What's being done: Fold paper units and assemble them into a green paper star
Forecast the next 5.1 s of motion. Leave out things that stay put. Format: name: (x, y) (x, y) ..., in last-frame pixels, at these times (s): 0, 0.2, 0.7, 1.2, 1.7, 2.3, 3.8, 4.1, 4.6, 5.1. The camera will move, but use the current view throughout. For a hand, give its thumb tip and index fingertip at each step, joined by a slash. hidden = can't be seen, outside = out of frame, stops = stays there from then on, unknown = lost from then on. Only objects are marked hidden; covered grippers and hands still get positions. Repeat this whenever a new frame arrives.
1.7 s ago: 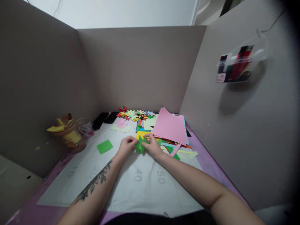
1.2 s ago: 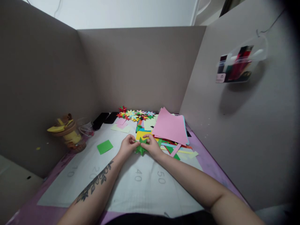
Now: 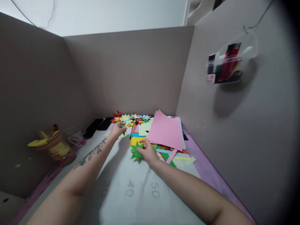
small folded green paper unit: (122, 126) (125, 140) (131, 152) hidden hidden hidden hidden hidden hidden hidden
left hand: (128, 128)/(125, 126) (124, 136)/(124, 137) (132, 153)/(131, 152) (132, 154)/(129, 153) (131, 152)/(128, 151) (129, 151)/(128, 150) (129, 152)/(130, 144) (129, 151)/(128, 146) (129, 150)/(128, 147) (131, 151)/(129, 147)

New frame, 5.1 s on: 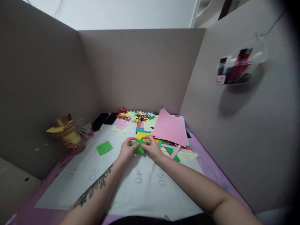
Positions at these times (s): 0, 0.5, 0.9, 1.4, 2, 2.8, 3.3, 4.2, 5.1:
left hand: (140, 143)/(136, 140) (139, 144)/(137, 137) (139, 144)/(138, 138) (139, 143)/(136, 139) (138, 144)/(139, 144) (137, 143)/(137, 144) (139, 144)/(140, 142) (138, 143)/(140, 140) (137, 140)/(134, 147)

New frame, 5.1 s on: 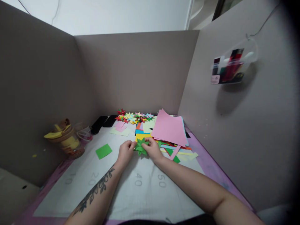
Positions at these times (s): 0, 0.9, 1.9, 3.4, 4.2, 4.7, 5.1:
green paper star: (141, 147) (142, 147) (139, 149) (140, 145) (139, 147) (135, 141) (142, 140)
left hand: (136, 142)/(133, 149) (137, 143)/(135, 149) (136, 142)/(134, 140) (140, 146)/(136, 142) (141, 150)/(140, 146) (136, 144)/(135, 142) (141, 149)/(142, 139)

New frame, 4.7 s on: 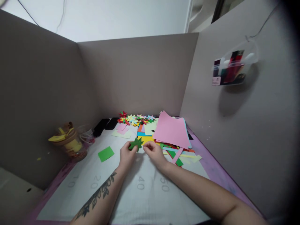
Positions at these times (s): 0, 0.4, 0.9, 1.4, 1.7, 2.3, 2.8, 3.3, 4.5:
green paper star: (137, 144) (144, 143) (145, 147) (142, 146) (140, 148) (142, 148) stops
left hand: (138, 146)/(137, 145) (143, 152)/(144, 142) (139, 148)/(136, 142) (145, 149)/(140, 145) (140, 151)/(137, 144) (143, 150)/(139, 145) (144, 155)/(141, 148) (143, 151)/(143, 150) (140, 148)/(137, 143)
right hand: (144, 147)/(144, 146) (145, 146)/(145, 140) (146, 146)/(149, 141) (144, 147)/(147, 142) (146, 150)/(145, 142) (146, 147)/(145, 143) (148, 149)/(144, 149) (147, 148)/(145, 148) (147, 146)/(147, 141)

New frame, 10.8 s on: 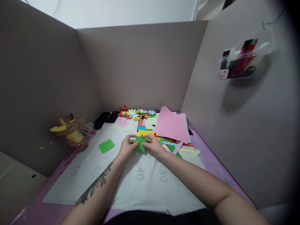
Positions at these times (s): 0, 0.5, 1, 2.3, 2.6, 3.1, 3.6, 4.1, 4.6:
left hand: (140, 142)/(136, 137) (141, 142)/(136, 137) (141, 144)/(138, 136) (137, 139)/(132, 132) (142, 141)/(134, 132) (143, 144)/(134, 131) (141, 143)/(141, 141) stops
right hand: (143, 144)/(144, 138) (143, 144)/(144, 138) (142, 145)/(143, 138) (148, 139)/(145, 135) (144, 141)/(145, 137) (145, 139)/(148, 135) (147, 140)/(147, 137) (146, 142)/(144, 141) (146, 142)/(143, 142)

